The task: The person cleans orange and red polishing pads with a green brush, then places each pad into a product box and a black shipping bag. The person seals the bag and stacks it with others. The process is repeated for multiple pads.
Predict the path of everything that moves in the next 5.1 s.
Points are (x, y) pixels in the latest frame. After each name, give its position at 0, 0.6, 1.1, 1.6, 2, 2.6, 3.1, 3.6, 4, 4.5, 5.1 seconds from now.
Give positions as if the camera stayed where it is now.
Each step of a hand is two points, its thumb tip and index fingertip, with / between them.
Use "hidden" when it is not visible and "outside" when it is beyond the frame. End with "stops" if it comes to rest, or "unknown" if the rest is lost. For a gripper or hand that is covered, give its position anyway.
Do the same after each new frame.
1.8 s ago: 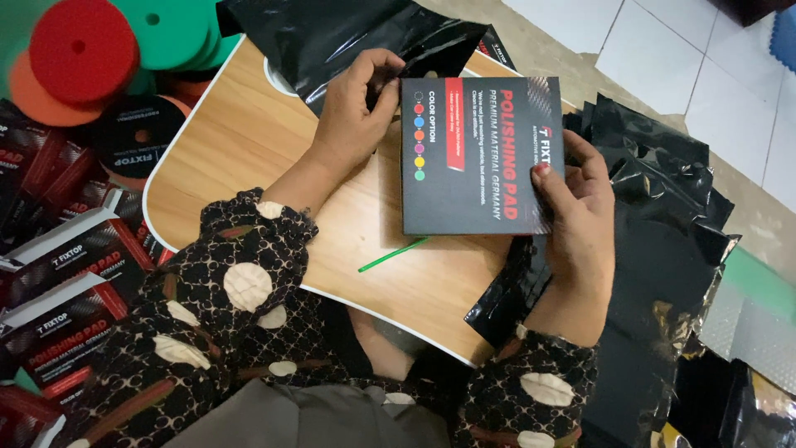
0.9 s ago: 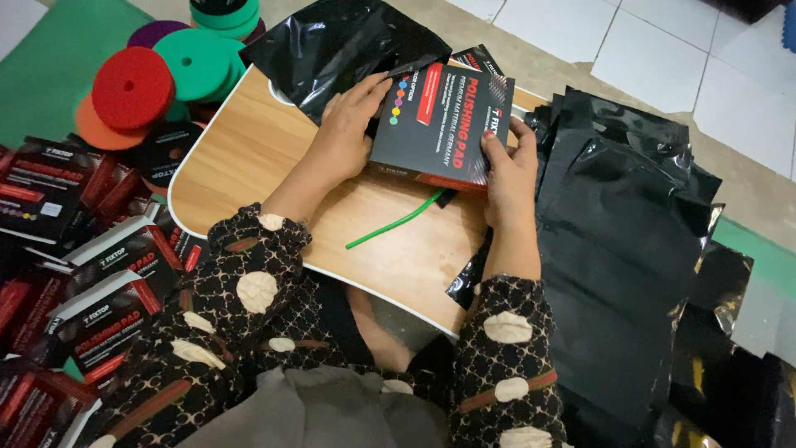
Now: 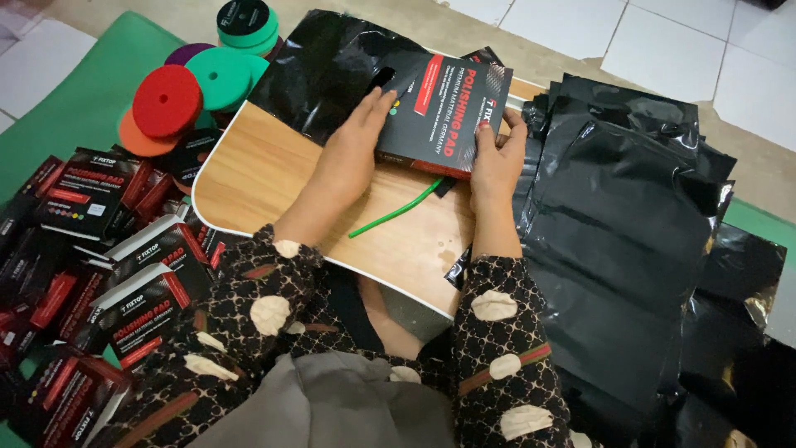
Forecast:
closed polishing pad box: (440, 112) (440, 113) (436, 118) (433, 117) (429, 122) (410, 132) (393, 142) (389, 148) (381, 151) (375, 161) (368, 162)
black plastic shipping bag: (333, 75) (324, 89) (316, 101) (314, 110) (308, 114) (307, 106) (310, 100) (313, 95) (325, 98) (335, 94) (345, 86)
left hand: (363, 146)/(390, 94) (364, 159)/(398, 109) (362, 163)/(394, 102) (405, 179)/(401, 106) (407, 104)/(379, 90) (394, 97)/(392, 90) (408, 90)/(397, 82) (397, 92)/(395, 89) (427, 122)/(410, 92) (416, 138)/(416, 102) (322, 134)/(304, 107)
right hand: (482, 127)/(504, 111) (484, 123)/(498, 109) (479, 126)/(493, 112) (472, 125)/(487, 110) (464, 128)/(479, 123) (434, 145)/(485, 108) (438, 142)/(464, 135) (432, 149)/(458, 140) (421, 168)/(442, 143) (405, 204)/(421, 128) (393, 212)/(405, 127)

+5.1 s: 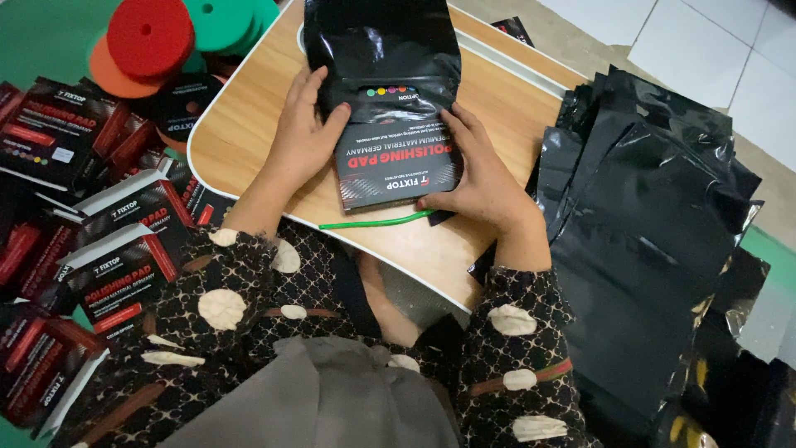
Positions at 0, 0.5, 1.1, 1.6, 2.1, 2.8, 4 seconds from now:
closed polishing pad box: (396, 144) (400, 128) (396, 132) (406, 122) (402, 123) (400, 123) (397, 149)
black plastic shipping bag: (381, 52) (387, 41) (395, 40) (396, 37) (397, 44) (390, 40) (419, 59)
left hand: (345, 104)/(324, 69) (340, 91)/(328, 61) (335, 93)/(326, 71) (361, 127)/(336, 58) (353, 96)/(327, 55) (343, 80)/(323, 60) (345, 89)/(335, 63)
right hand: (420, 206)/(444, 110) (425, 189)/(455, 93) (423, 202)/(439, 108) (436, 190)/(453, 109) (436, 184)/(443, 108) (442, 179)/(454, 98) (479, 134)/(477, 136)

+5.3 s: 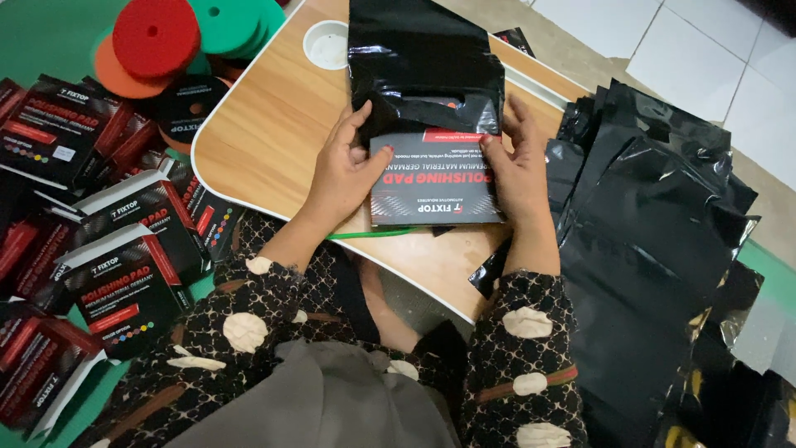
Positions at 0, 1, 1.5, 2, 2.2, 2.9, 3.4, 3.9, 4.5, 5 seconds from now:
closed polishing pad box: (435, 162) (435, 146) (419, 133) (423, 135) (421, 134) (420, 134) (388, 140) (394, 135) (403, 118) (392, 113)
black plastic shipping bag: (423, 65) (422, 60) (408, 52) (410, 54) (409, 56) (410, 56) (369, 53) (388, 61) (399, 59) (385, 47)
left hand: (387, 152)/(371, 107) (397, 218)/(377, 109) (379, 188)/(358, 101) (380, 192)/(366, 109) (379, 187)/(363, 107) (387, 188)/(371, 108) (446, 115)/(448, 84) (449, 115)/(453, 115) (370, 133)/(360, 102) (377, 174)/(365, 94)
right hand: (490, 136)/(508, 103) (480, 144)/(500, 108) (474, 227)/(492, 107) (448, 210)/(491, 102) (442, 205)/(486, 99) (443, 202)/(479, 99) (437, 182)/(461, 123) (431, 186)/(452, 137) (459, 218)/(431, 201) (469, 193)/(473, 130)

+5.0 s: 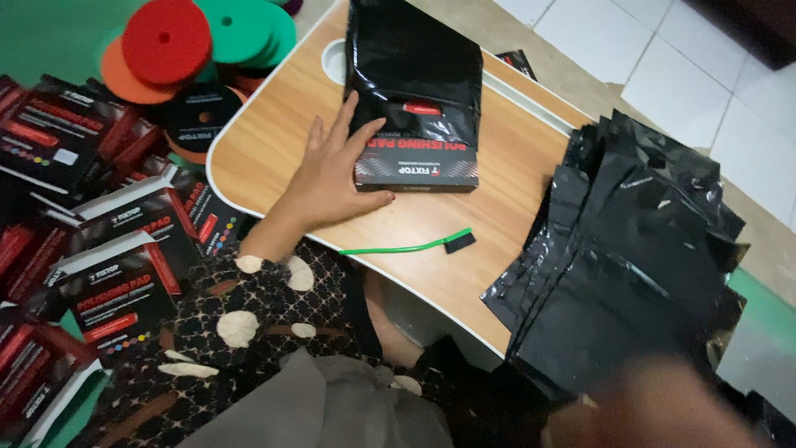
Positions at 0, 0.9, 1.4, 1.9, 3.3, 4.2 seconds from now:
closed polishing pad box: (415, 139) (414, 118) (421, 119) (422, 113) hidden hidden
black plastic shipping bag: (413, 77) (408, 79) (419, 86) (421, 84) (411, 94) (393, 97)
green brush: (410, 249) (410, 249) (410, 249) (410, 249) (410, 249) (384, 263)
left hand: (398, 197)/(389, 120) (371, 163)/(365, 117) (406, 213)/(406, 175) (416, 227)/(413, 178) (401, 306)/(398, 239) (358, 247)/(376, 232)
right hand: (500, 230)/(509, 172) (444, 166)/(463, 135) (482, 143)/(483, 149) (421, 189)/(415, 171) (406, 177)/(417, 188) (405, 261)/(407, 236)

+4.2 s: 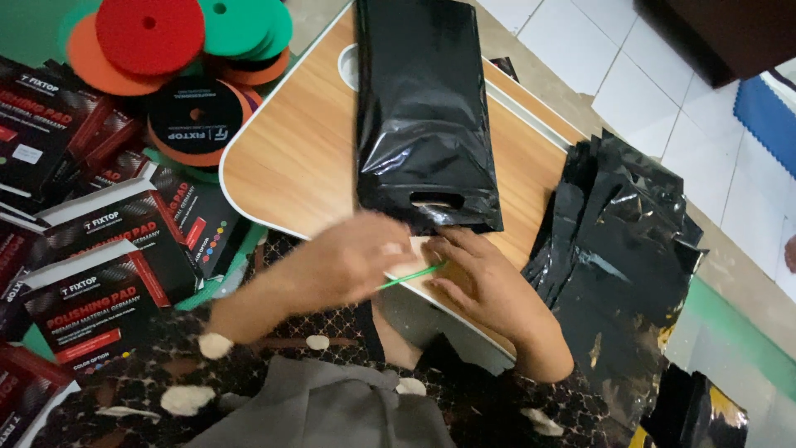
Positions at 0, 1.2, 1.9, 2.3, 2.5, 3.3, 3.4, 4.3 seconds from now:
black plastic shipping bag: (424, 115) (407, 171) (391, 198) (393, 204) (397, 182) (402, 164) (403, 162) (408, 154)
green brush: (410, 276) (522, 176) (527, 195) stops
left hand: (394, 265)/(414, 251) (334, 280)/(357, 274) (318, 301)/(347, 249) (313, 270)/(310, 258) (321, 182)/(319, 186) (378, 128)/(361, 81) (379, 125)/(363, 80) (379, 95)/(372, 77)
right hand: (434, 275)/(433, 250) (510, 202)/(519, 173) (455, 263)/(426, 253) (468, 265)/(445, 259) (474, 224)/(467, 237) (468, 194)/(481, 173) (469, 192)/(481, 173) (470, 190)/(493, 170)

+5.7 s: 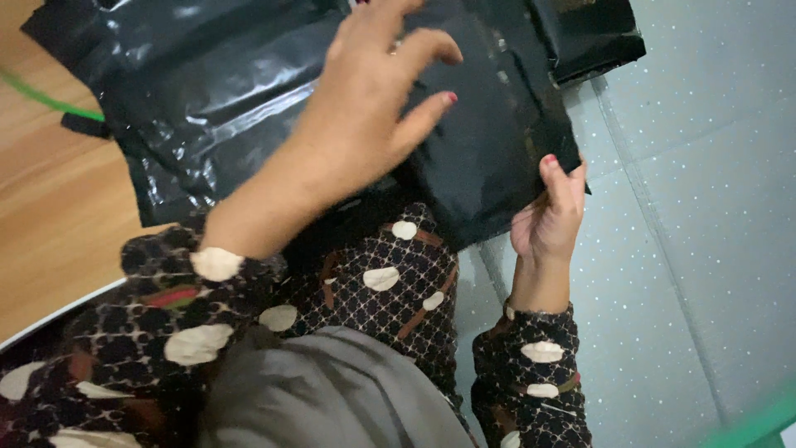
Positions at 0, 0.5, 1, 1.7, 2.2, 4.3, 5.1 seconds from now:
black plastic shipping bag: (485, 124) (382, 38) (380, 52) (379, 71) hidden hidden hidden
left hand: (450, 104)/(453, 63) (407, 169)/(405, 126) (422, 171)/(408, 130) (446, 180)/(440, 168) (488, 278)/(487, 252) outside (111, 12)/outside
right hand: (546, 163)/(559, 139) (436, 60)/(464, 56) (435, 81)/(461, 60) (415, 104)/(423, 79) (500, 194)/(499, 188) (155, 43)/outside outside

